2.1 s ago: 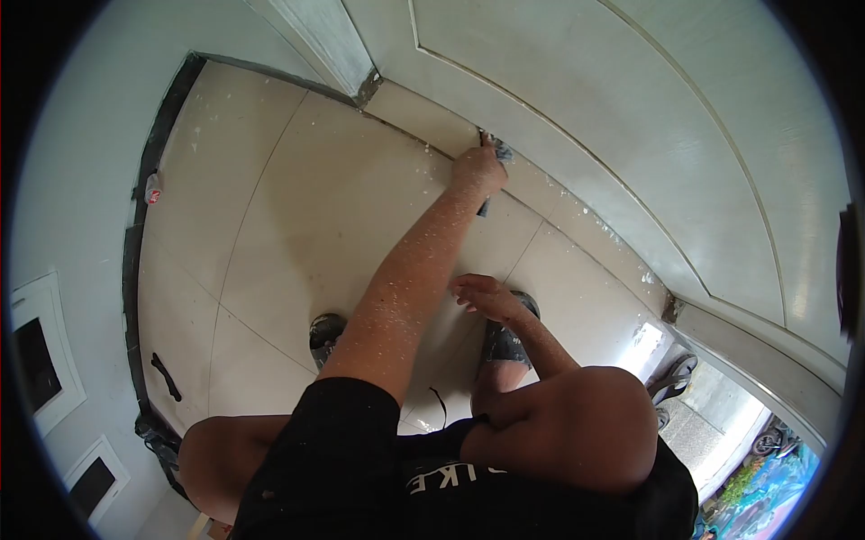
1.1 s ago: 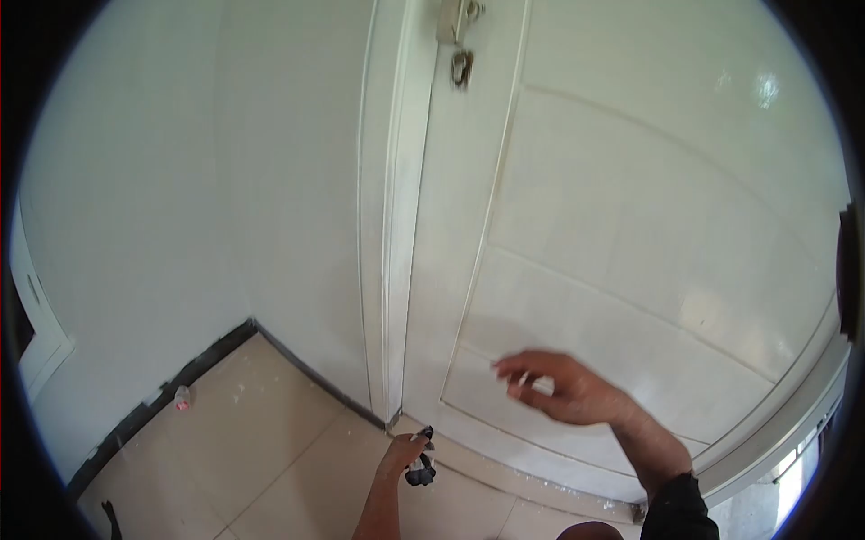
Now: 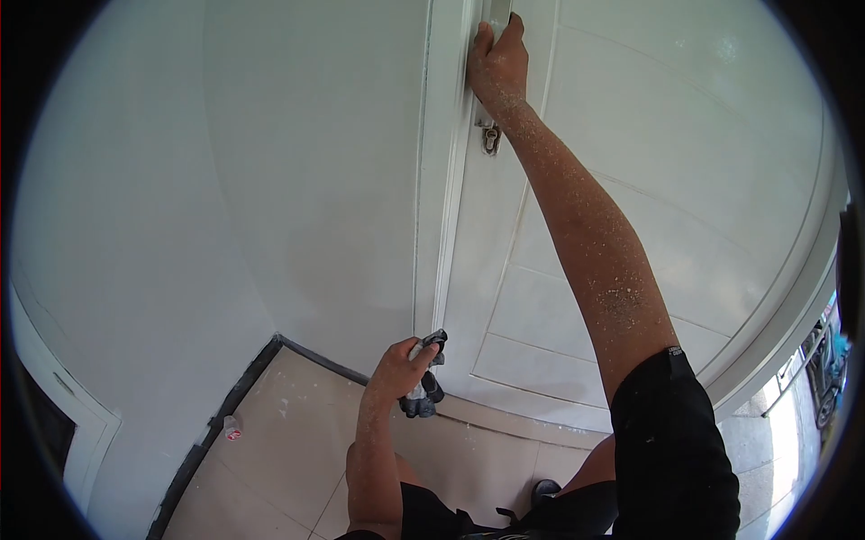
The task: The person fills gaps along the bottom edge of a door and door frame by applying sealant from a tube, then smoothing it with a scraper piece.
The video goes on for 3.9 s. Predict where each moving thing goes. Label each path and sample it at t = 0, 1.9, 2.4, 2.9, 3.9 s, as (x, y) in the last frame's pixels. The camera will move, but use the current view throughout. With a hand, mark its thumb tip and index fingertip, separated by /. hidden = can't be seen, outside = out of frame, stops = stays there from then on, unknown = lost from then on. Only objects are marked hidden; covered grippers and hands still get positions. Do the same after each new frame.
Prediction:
grey and white paint-stained rag: (426, 378) hidden hidden hidden (458, 398)
white panelled door: (649, 169) hidden hidden hidden (562, 348)

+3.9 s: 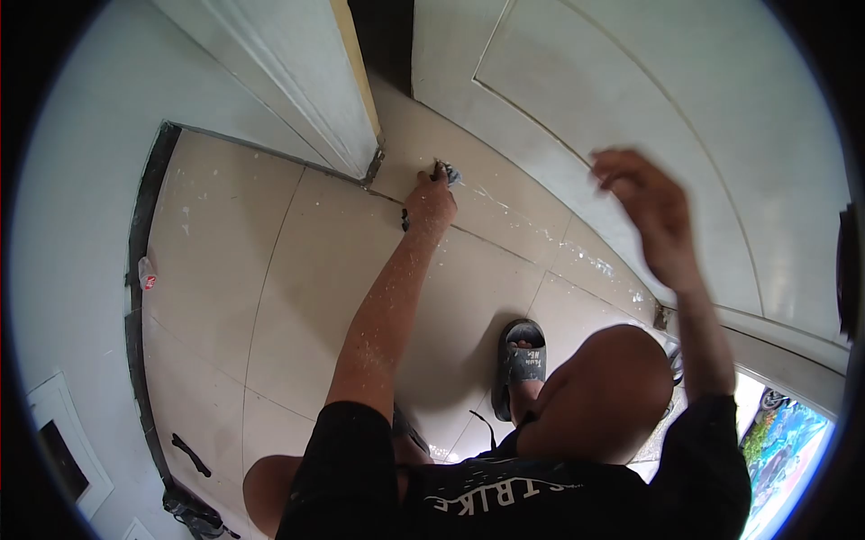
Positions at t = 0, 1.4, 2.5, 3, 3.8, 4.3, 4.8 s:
grey and white paint-stained rag: (439, 180) (464, 190) (522, 264) (535, 282) (521, 246) (519, 242) (518, 237)
left hand: (445, 192)/(439, 165) (467, 205)/(464, 195) (524, 288)/(516, 255) (519, 285)/(524, 295) (520, 263)/(529, 266) (525, 266)/(510, 262) (525, 261)/(511, 257)
right hand: (614, 194)/(598, 166) (523, 278)/(512, 277) (527, 263)/(517, 263) (549, 254)/(535, 250) (517, 222)/(518, 207) stops

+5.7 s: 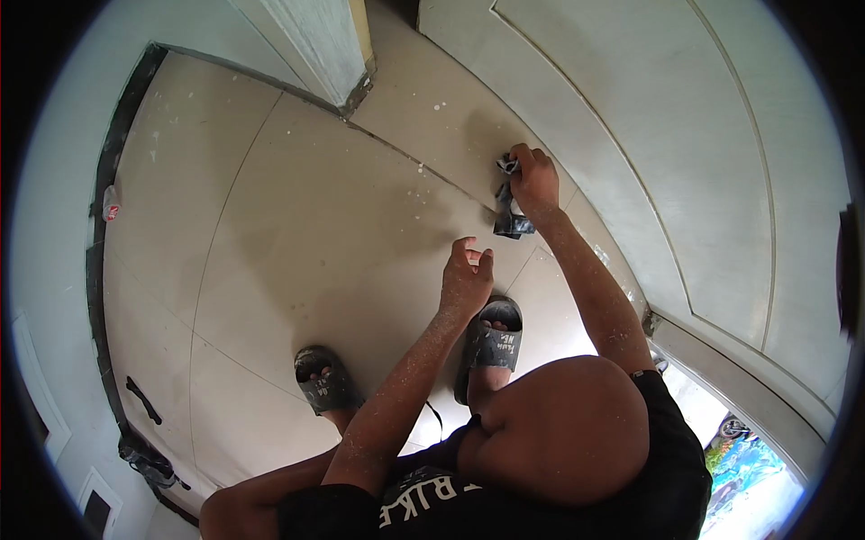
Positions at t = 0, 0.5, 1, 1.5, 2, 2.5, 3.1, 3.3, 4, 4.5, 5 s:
grey and white paint-stained rag: (510, 200) (503, 217) (505, 206) (500, 210) (507, 218) (504, 204) (494, 164) (494, 182) (470, 147) (451, 142) (446, 156)
left hand: (490, 253)/(472, 240) (465, 251)/(463, 257) (467, 253)/(465, 258) (464, 257)/(462, 261) (473, 270)/(472, 272) (470, 267)/(468, 269) (472, 272)/(470, 275) (476, 269)/(474, 273) (475, 263)/(473, 267) (464, 243)/(465, 246) (451, 246)/(452, 248)
right hand: (518, 178)/(513, 161) (513, 187)/(506, 173) (515, 186)/(507, 172) (516, 185)/(508, 172) (516, 192)/(506, 181) (514, 180)/(506, 168) (509, 134)/(505, 117) (507, 148)/(502, 130) (470, 110)/(464, 98) (448, 110)/(440, 96) (447, 119)/(441, 102)

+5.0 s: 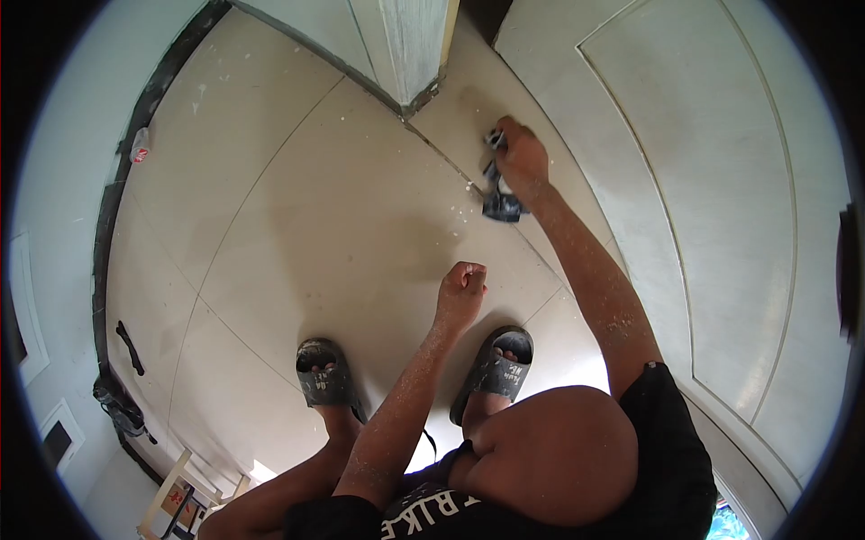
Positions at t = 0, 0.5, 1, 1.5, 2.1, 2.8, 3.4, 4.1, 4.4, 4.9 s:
grey and white paint-stained rag: (497, 180) (511, 172) (506, 167) (505, 183) (506, 188) (506, 167) (512, 176) (517, 182) (511, 188) (510, 168)

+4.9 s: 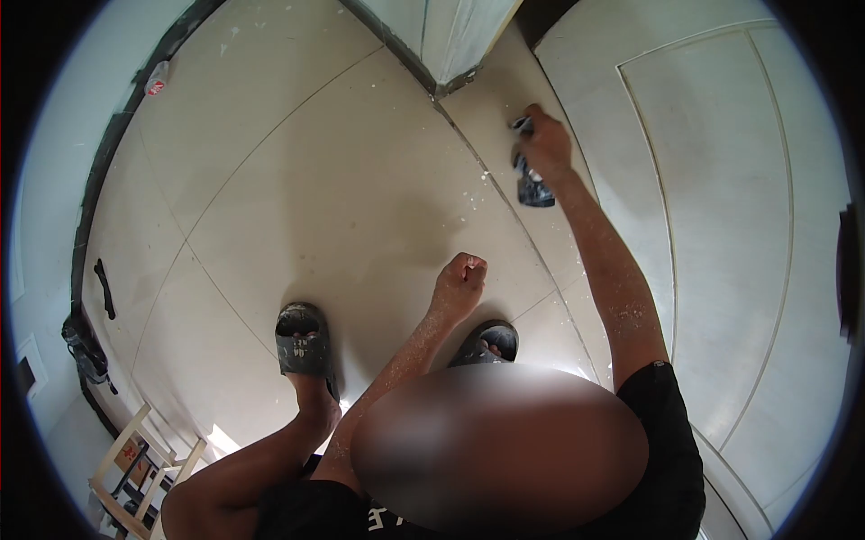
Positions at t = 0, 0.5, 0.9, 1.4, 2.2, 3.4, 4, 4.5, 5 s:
grey and white paint-stained rag: (528, 166) (526, 165) (524, 179) (542, 231) (504, 228) (508, 147) (507, 151) (513, 146) (505, 159)
left hand: (485, 265)/(482, 268) (481, 266)/(480, 270) (489, 243)/(484, 241) (530, 205)/(527, 192) (517, 189)/(508, 190) (520, 126)/(507, 119) (519, 129)/(501, 127) (524, 123)/(509, 117) (521, 133)/(504, 129)
right hand: (531, 132)/(530, 117) (530, 132)/(538, 117) (529, 147)/(540, 132) (548, 215)/(556, 204) (544, 213)/(535, 210) (455, 270)/(449, 271) stops

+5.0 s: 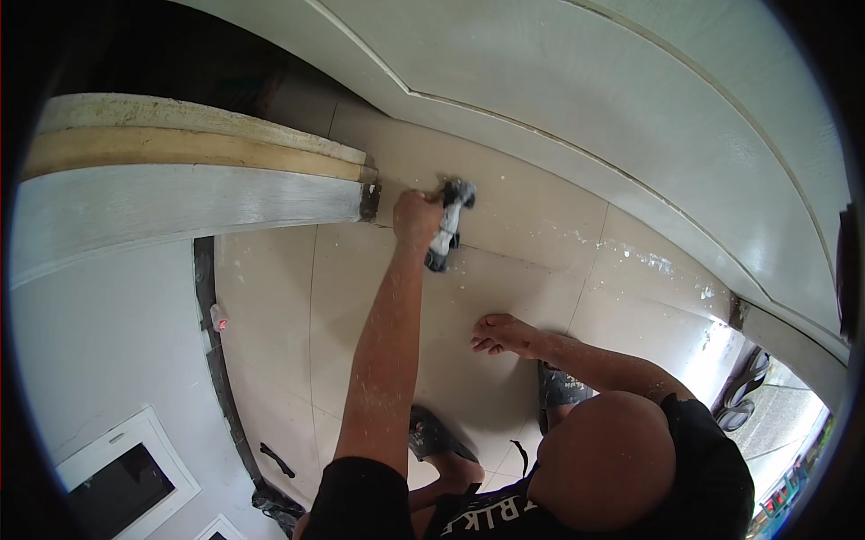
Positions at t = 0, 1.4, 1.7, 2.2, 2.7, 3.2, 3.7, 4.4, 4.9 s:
grey and white paint-stained rag: (449, 220) (447, 205) (441, 230) (438, 248) (426, 225) (422, 203) (436, 219) (426, 216) (423, 204)
left hand: (440, 192)/(428, 200) (432, 181)/(423, 190) (427, 203)/(419, 212) (426, 221)/(417, 226) (416, 195)/(407, 205) (410, 181)/(400, 191) (425, 197)/(412, 207) (414, 191)/(405, 191) (410, 178)/(408, 175)

